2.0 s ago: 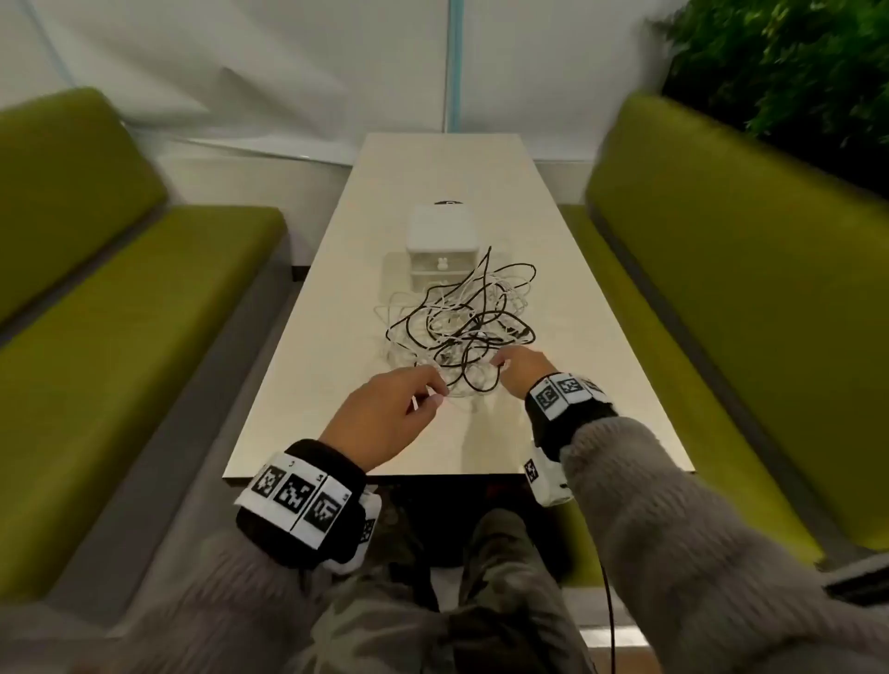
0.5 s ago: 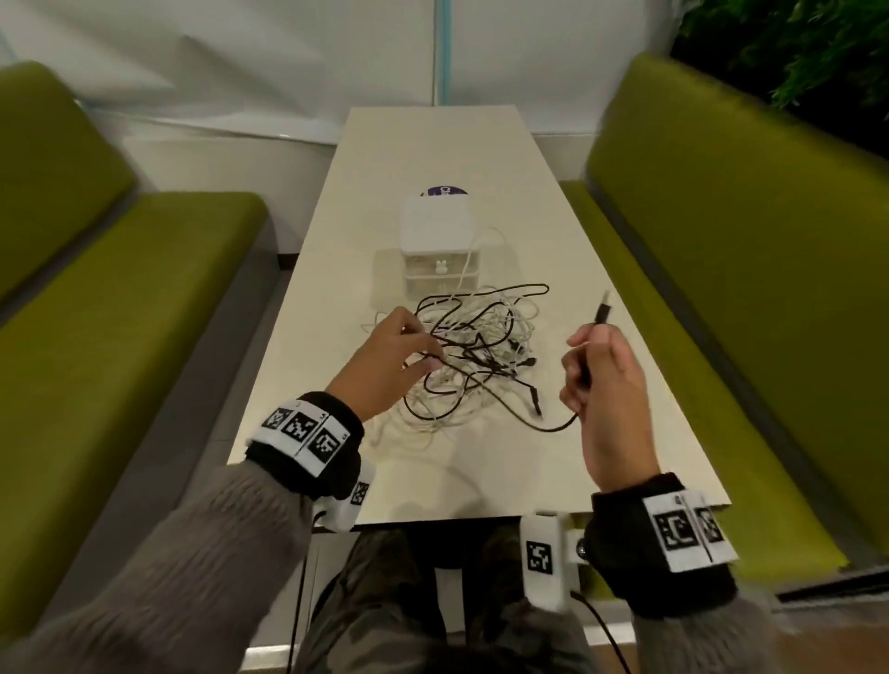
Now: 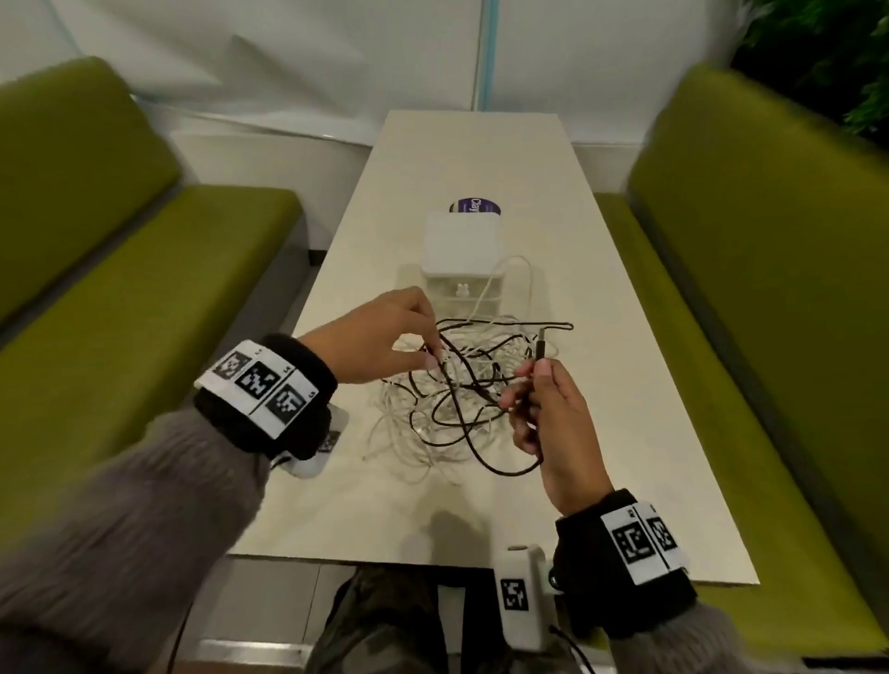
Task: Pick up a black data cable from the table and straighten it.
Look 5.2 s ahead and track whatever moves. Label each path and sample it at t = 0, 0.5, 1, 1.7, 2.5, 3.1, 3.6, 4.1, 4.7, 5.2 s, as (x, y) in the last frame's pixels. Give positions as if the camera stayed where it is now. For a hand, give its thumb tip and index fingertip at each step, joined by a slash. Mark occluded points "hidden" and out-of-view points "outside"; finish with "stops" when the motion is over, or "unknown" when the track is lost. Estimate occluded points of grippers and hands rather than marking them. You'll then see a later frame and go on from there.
black data cable: (469, 442) (480, 380) (505, 407) (482, 368) (571, 336) (554, 344) (515, 329) (547, 362) (595, 340) (576, 362)
left hand: (439, 363)/(443, 359) (470, 378)/(468, 379) (426, 374)/(416, 379) (482, 381)/(484, 396) (460, 324)/(466, 330) (437, 321)/(441, 327) (458, 385)/(474, 373) (434, 383)/(442, 363) (426, 397)/(437, 371) (479, 409)/(476, 379)
right hand: (540, 360)/(515, 375) (492, 372)/(477, 384) (665, 392)/(644, 401) (490, 373)/(474, 370) (710, 352)/(670, 378) (644, 380)/(615, 397) (460, 366)/(476, 382) (554, 346)/(556, 363) (631, 315)/(617, 342) (603, 345)/(591, 374)

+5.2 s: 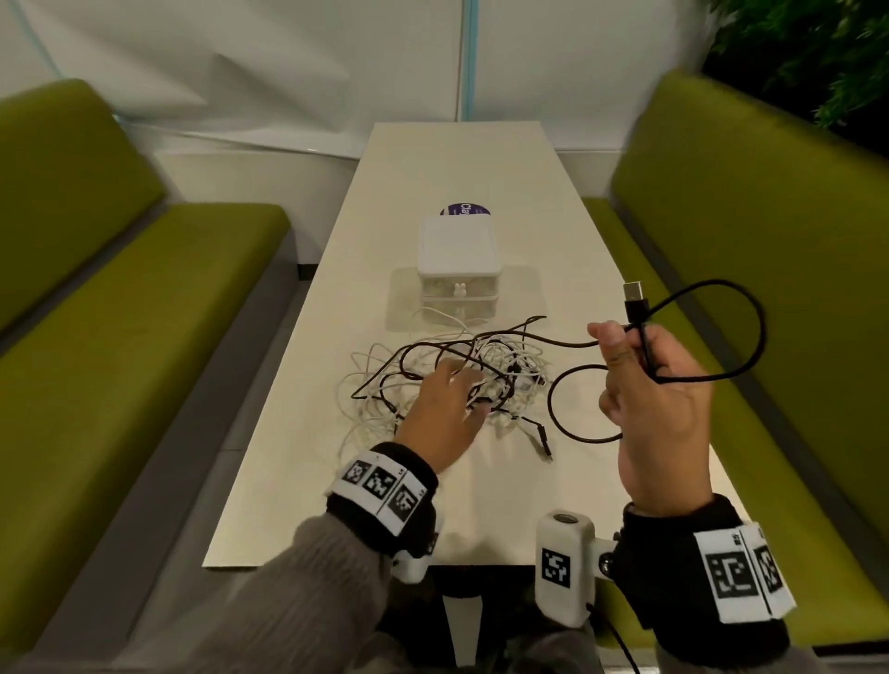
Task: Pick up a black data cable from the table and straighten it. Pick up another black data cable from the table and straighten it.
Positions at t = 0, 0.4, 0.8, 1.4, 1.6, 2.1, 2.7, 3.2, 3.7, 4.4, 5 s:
black data cable: (583, 345) (605, 330) (647, 345) (515, 478) (461, 499) (498, 422) (499, 408) (605, 319) (499, 459) (406, 419) (445, 479)
left hand: (484, 403)/(479, 375) (457, 414)/(453, 403) (431, 389)/(436, 377) (466, 383)/(469, 401) (469, 394)/(467, 403) (437, 407)/(445, 397) (473, 433)/(456, 379) (454, 394)/(447, 385) (437, 354)/(456, 394) (157, 394)/(131, 385) (412, 468)/(402, 495)
right hand: (612, 322)/(599, 355) (655, 293)/(649, 331) (805, 304)/(770, 326) (537, 373)/(563, 423) (446, 375)/(469, 419) (499, 376)/(497, 403) (496, 346)/(498, 377) (622, 253)/(622, 296) (503, 361)/(494, 402) (566, 433)/(570, 445) (596, 455)/(597, 460)

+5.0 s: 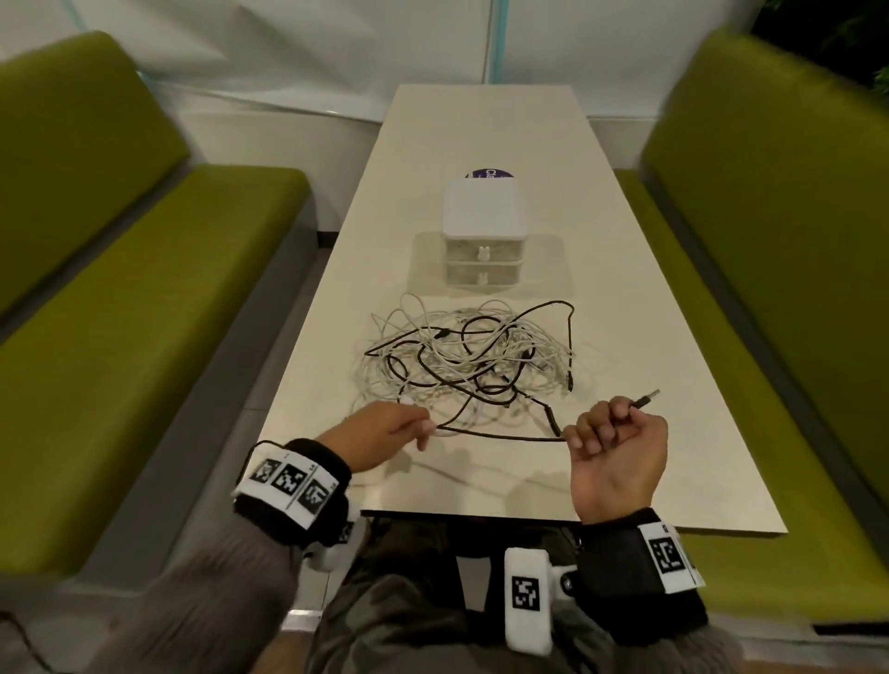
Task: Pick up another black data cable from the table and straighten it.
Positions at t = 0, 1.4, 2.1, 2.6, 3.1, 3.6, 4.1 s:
black data cable: (465, 432) (338, 457) (347, 451) (431, 446) (448, 436) (434, 428) (434, 415)
black data cable: (465, 368) (467, 368) (481, 372) (496, 359) (477, 367) (474, 359) (494, 350)
left hand: (433, 422)/(423, 447) (534, 387)/(551, 369) (522, 405)/(525, 400) (464, 362)/(468, 364) (456, 386)/(462, 355) (444, 370)/(453, 366) (444, 357)/(449, 359)
right hand: (618, 414)/(618, 419) (550, 366)/(549, 360) (603, 377)/(585, 381) (548, 344)/(557, 349) (484, 349)/(506, 357) (520, 325)/(530, 345) (606, 325)/(599, 349)

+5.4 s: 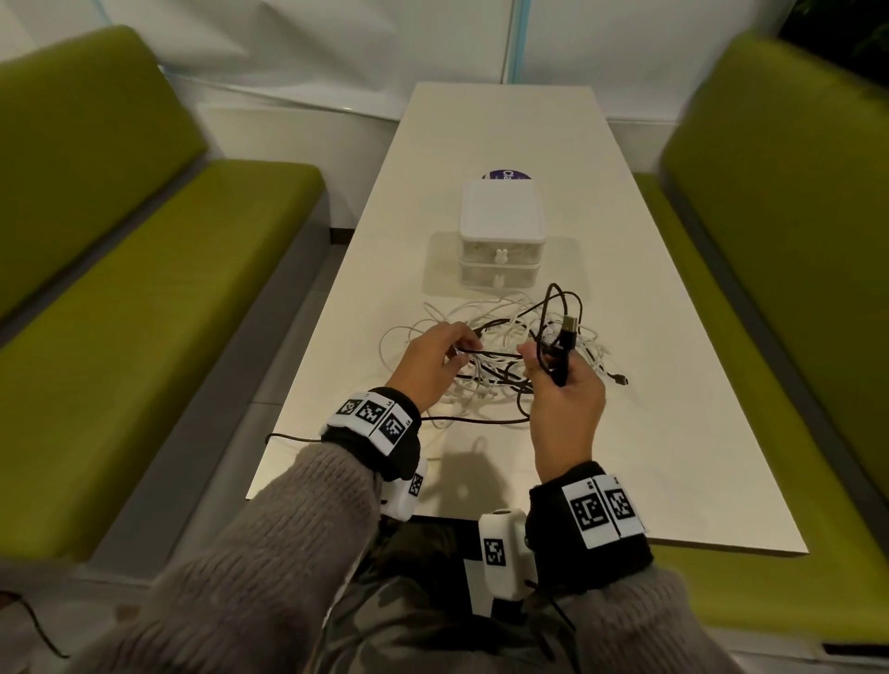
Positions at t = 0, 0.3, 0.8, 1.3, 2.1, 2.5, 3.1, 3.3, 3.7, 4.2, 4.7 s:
black data cable: (451, 418) (450, 415) (451, 437) (445, 432) (456, 435) (436, 416) (415, 412) (413, 407) (425, 402) (478, 416) (471, 424)
black data cable: (500, 356) (505, 354) (494, 345) (483, 350) (491, 347) (460, 351) (454, 328) (451, 350) (461, 389) (490, 473) (418, 388)
left hand: (464, 355)/(477, 346) (461, 353)/(476, 344) (470, 357)/(471, 356) (468, 365)/(474, 352) (473, 332)/(474, 330) (453, 329)/(464, 346) (399, 316)/(406, 326) (418, 327)/(425, 340) (440, 308)/(458, 311) (481, 355)/(505, 326) (479, 348)/(493, 352)
right hand: (526, 344)/(528, 345) (542, 350)/(542, 344) (517, 353)/(503, 352) (495, 365)/(487, 377) (516, 345)/(502, 374) (471, 336)/(486, 334) (516, 334)/(518, 350) (509, 330)/(510, 336) (555, 332)/(551, 318) (524, 362)/(514, 348) (493, 352)/(501, 337)

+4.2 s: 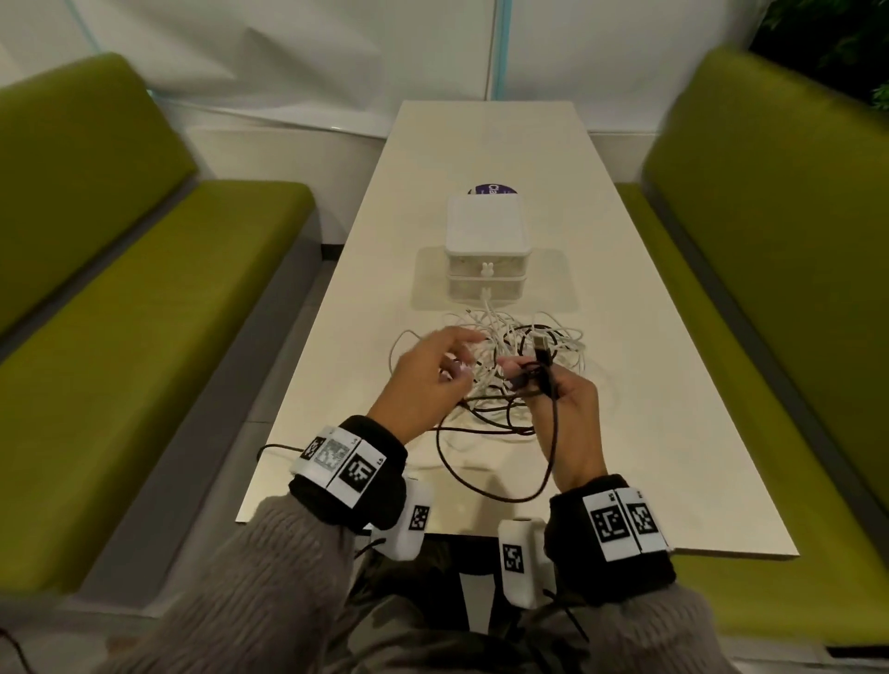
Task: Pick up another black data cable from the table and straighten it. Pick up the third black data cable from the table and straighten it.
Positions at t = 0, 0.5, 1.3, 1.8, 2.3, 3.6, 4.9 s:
black data cable: (465, 429) (462, 437) (406, 437) (404, 435) (417, 418) (406, 422) (373, 428)
black data cable: (479, 486) (407, 403) (414, 380) (412, 340) (437, 337) (391, 343) (336, 398)
left hand: (468, 369)/(489, 340) (465, 362)/(480, 366) (417, 350)/(417, 357) (377, 343)/(387, 345) (386, 312)/(408, 318) (218, 276)/(208, 261) (493, 428)/(490, 460)
right hand: (509, 375)/(498, 361) (481, 365)/(488, 350) (506, 359)/(504, 365) (488, 358)/(497, 344) (586, 324)/(576, 304) (648, 336)/(647, 347) (541, 354)/(521, 379)

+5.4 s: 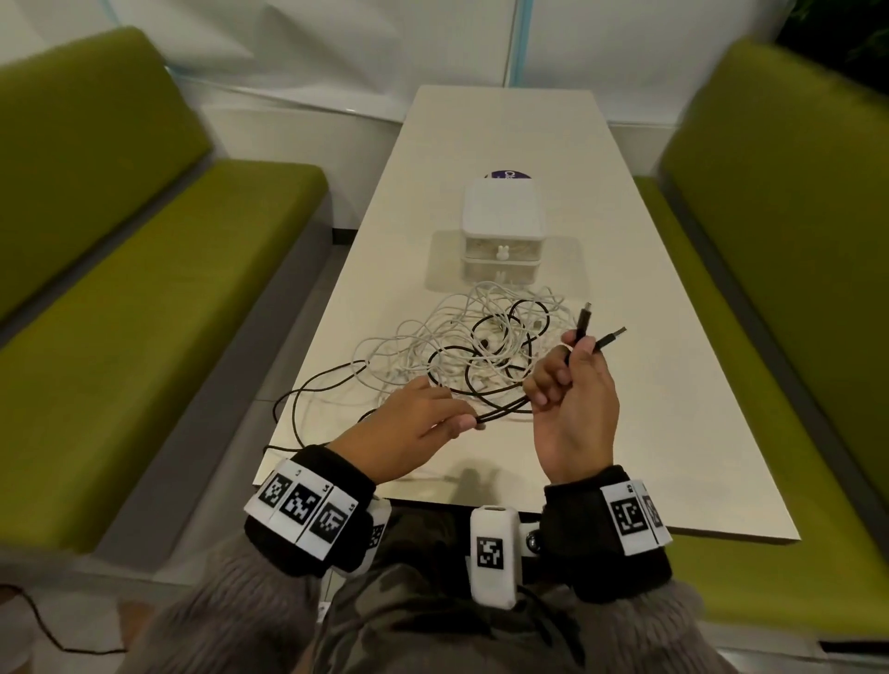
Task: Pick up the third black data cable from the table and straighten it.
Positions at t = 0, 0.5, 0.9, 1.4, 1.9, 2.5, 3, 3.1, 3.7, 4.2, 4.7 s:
black data cable: (486, 416) (443, 414) (473, 424) (521, 431) (526, 422) (516, 403) (498, 411) (502, 413) (481, 399) (488, 385) (498, 397)
black data cable: (472, 406) (429, 407) (488, 399) (515, 423) (507, 408) (503, 396) (486, 395) (489, 397) (475, 393) (475, 380) (505, 381)
black data cable: (493, 345) (493, 345) (493, 345) (536, 335) (562, 341) (542, 342) (536, 314) (551, 314) (548, 344) (582, 314) (589, 333)
tangle of white cables: (479, 341) (479, 341) (479, 341) (479, 341) (479, 341) (479, 341) (479, 341) (479, 341) (512, 334) (494, 316) (499, 310)
left hand: (478, 417)/(482, 423) (420, 413)/(395, 440) (483, 368)/(479, 372) (539, 391)/(536, 397) (538, 316)/(540, 304) (537, 353)/(533, 354) (511, 306)/(514, 308) (526, 300)/(532, 296) (503, 335)/(519, 334) (496, 370)/(495, 318) (536, 362)/(552, 332)
right hand: (585, 335)/(562, 339) (644, 332)/(610, 359) (670, 362)/(645, 377) (651, 372)/(622, 369) (657, 374)/(626, 376) (572, 305)/(544, 301) (600, 332)/(572, 351) (578, 334)/(558, 354) (608, 321)/(590, 343) (713, 329)/(693, 349) (656, 336)/(649, 360)

